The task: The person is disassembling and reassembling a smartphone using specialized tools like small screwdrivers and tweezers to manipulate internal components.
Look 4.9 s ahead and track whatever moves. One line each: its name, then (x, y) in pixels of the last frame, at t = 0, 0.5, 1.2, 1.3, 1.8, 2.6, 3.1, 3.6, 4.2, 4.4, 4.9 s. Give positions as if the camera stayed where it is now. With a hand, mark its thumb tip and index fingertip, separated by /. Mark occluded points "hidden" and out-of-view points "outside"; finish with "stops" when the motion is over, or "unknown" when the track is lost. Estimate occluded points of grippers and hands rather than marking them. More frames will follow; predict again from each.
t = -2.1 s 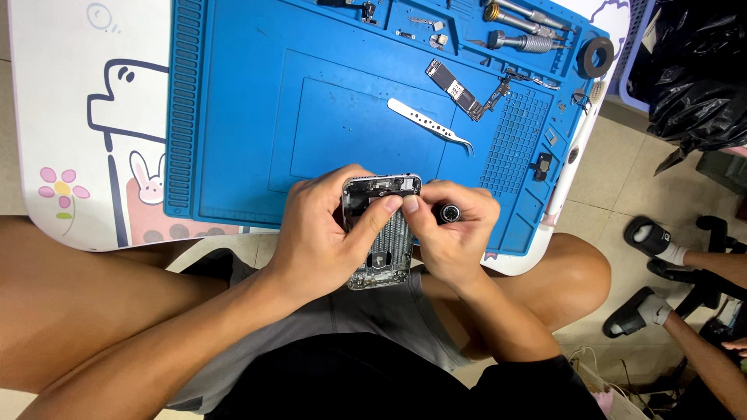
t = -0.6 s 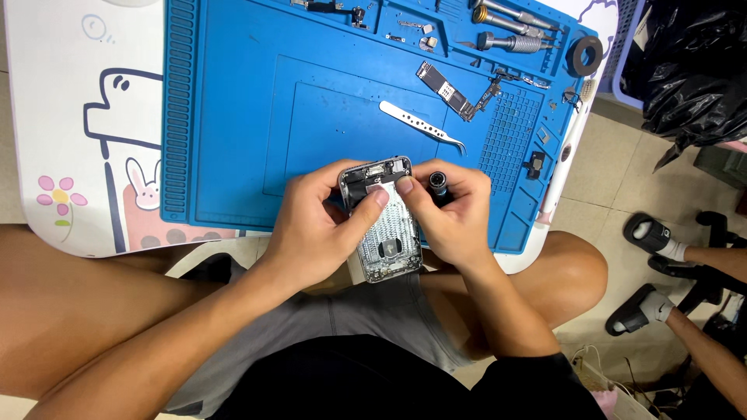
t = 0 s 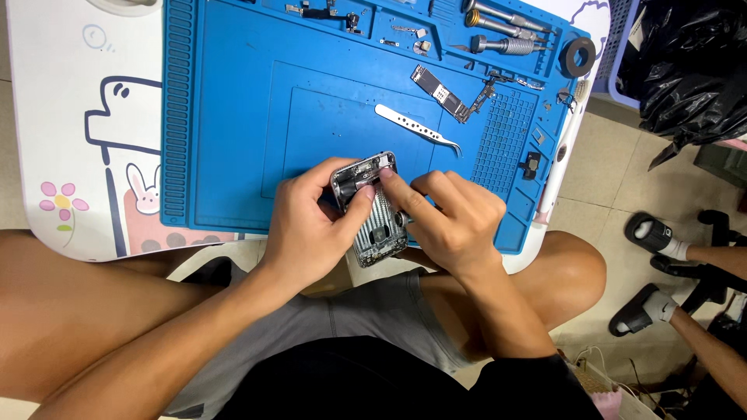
open smartphone housing: (371, 209) (373, 210) (372, 210) (373, 213) (373, 220) (367, 220) stops
light-blue metal precision screwdriver: (405, 219) (421, 220) (448, 201) (447, 207) (450, 203) (456, 198) (439, 198) (434, 199) (432, 203) stops
left hand: (369, 190)/(374, 176) (367, 195)/(376, 177) (370, 189)/(374, 171) (369, 190)/(377, 171) (375, 198)/(382, 180) (376, 186)/(381, 183) (376, 187)/(378, 185) (373, 191)/(378, 187) (373, 188)/(377, 188) (372, 186)/(373, 192) (373, 185)/(372, 195)
right hand: (403, 175)/(383, 176) (399, 188)/(389, 187) (397, 182)/(406, 181) (392, 186)/(399, 185) (390, 186)/(399, 183) (393, 186)/(406, 171) (392, 188)/(393, 184) (388, 185)/(392, 184) stops

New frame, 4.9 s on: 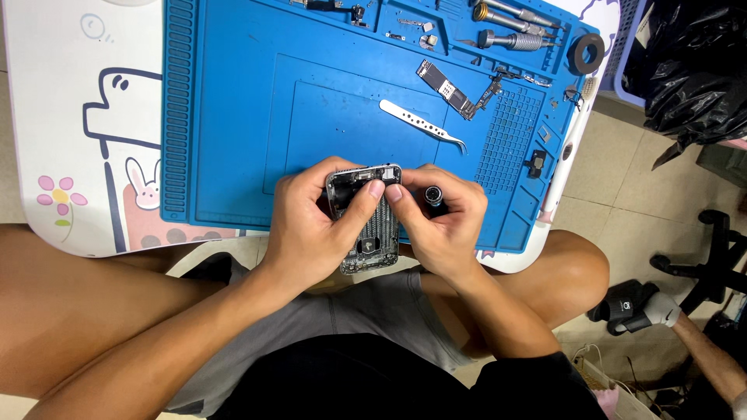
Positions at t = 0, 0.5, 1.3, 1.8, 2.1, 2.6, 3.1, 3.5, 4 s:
open smartphone housing: (365, 218) (366, 223) (375, 227) stops
left hand: (377, 181)/(375, 192) (377, 181)/(377, 195) (390, 195)/(390, 196) (381, 194)/(387, 196) (380, 195)/(382, 204) (383, 191)/(377, 208) (382, 191)/(379, 209) (382, 188)/(378, 208) (382, 190)/(372, 211)
right hand: (390, 182)/(389, 182) (391, 184)/(389, 187) (398, 188)/(402, 196) (396, 191)/(402, 199) unknown

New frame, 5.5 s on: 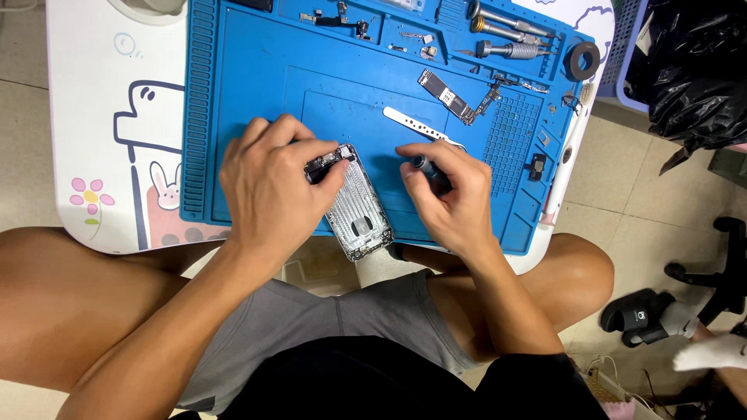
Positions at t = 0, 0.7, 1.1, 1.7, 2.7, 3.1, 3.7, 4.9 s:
light-blue metal precision screwdriver: (433, 175) (417, 157) (409, 158) (435, 160) (439, 207) (472, 203) (485, 226) (473, 222)
left hand: (338, 164)/(331, 151) (342, 163)/(333, 151) (343, 163)/(331, 149) (344, 161)/(338, 141) (384, 172)/(379, 158) (392, 183)/(392, 173) (400, 214)/(398, 202) (400, 204)/(394, 199)
right hand: (403, 164)/(395, 155) (407, 147)/(406, 146) (401, 148)/(399, 150) (425, 151)/(426, 151) (416, 204)/(425, 198) (463, 206)/(457, 193) (479, 228)/(474, 216) (455, 225)/(453, 215)

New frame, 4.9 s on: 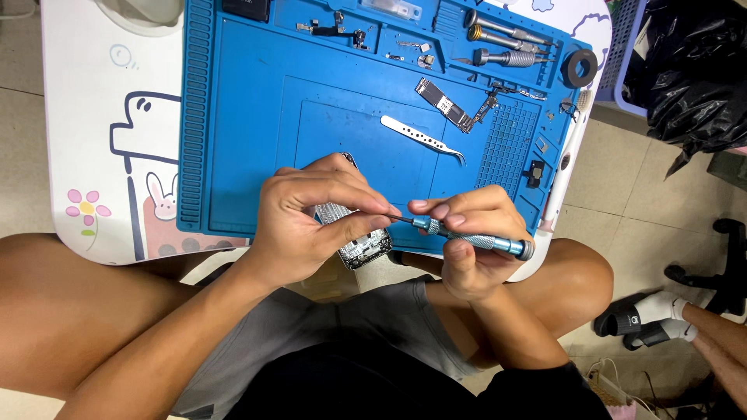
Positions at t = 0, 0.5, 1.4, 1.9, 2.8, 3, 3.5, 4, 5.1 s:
light-blue metal precision screwdriver: (469, 236) (468, 219) (472, 180) (424, 162) (412, 156) (410, 156) (406, 158) (400, 158) (354, 166)
left hand: (395, 219)/(389, 215) (398, 215)/(388, 207) (352, 171)/(345, 152) (351, 180)/(337, 150) (343, 167)/(340, 168) (338, 167)/(342, 167) (344, 174)/(335, 150) (344, 171)/(339, 154) (346, 173)/(334, 159)
right hand: (450, 239)/(449, 228) (454, 227)/(479, 204) (460, 180)/(483, 160) (411, 161)/(410, 154) (395, 151)/(442, 106) (394, 152)/(442, 108) (391, 153)/(440, 115) (386, 153)/(434, 113) (363, 174)/(366, 160)

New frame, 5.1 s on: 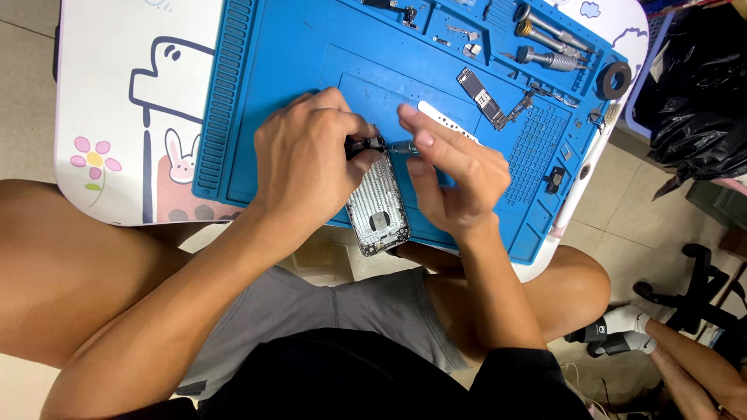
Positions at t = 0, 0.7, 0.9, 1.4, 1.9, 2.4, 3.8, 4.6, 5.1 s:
light-blue metal precision screwdriver: (409, 147) (402, 147) (406, 146) (405, 147) (407, 147) (405, 153) (398, 149) (484, 131) (529, 123)
left hand: (380, 154)/(370, 138) (377, 151)/(375, 135) (382, 152)/(376, 136) (378, 153)/(373, 133) (378, 152)/(374, 136) (388, 154)/(376, 136) (379, 149)/(378, 135) (380, 157)/(374, 136) (386, 144)/(374, 154)
right hand: (413, 156)/(426, 142) (406, 150)/(409, 144) (399, 156)/(426, 139) (410, 151)/(410, 147) (416, 151)/(417, 145) (396, 160)/(418, 149) (392, 159)/(410, 159) (485, 139)/(533, 125) (545, 125)/(595, 104)

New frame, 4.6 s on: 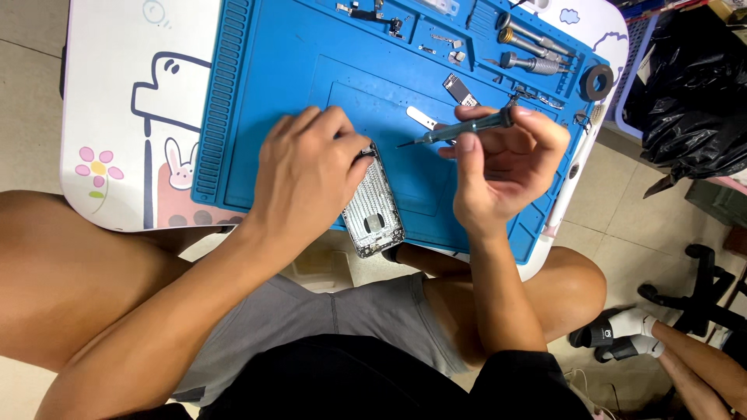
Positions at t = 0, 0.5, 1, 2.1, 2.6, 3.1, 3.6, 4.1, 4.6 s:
light-blue metal precision screwdriver: (463, 128) (508, 121) (508, 118) (491, 120) (486, 121) (481, 122) (478, 123) (478, 124) (457, 129)
left hand: (369, 159)/(363, 139) (374, 145)/(362, 155) (385, 185)/(380, 174) (356, 152)/(356, 145) (365, 158)/(365, 154) (367, 151)/(364, 156) (332, 141)/(343, 174) (345, 142)/(341, 179) (369, 156)/(368, 135)
right hand: (465, 136)/(507, 121) (524, 122)/(570, 101) (522, 118)/(570, 99) (504, 119)/(549, 100) (498, 120)/(544, 100) (493, 120)/(539, 100) (490, 122)/(535, 102) (490, 123)/(534, 103) (465, 131)/(510, 112)

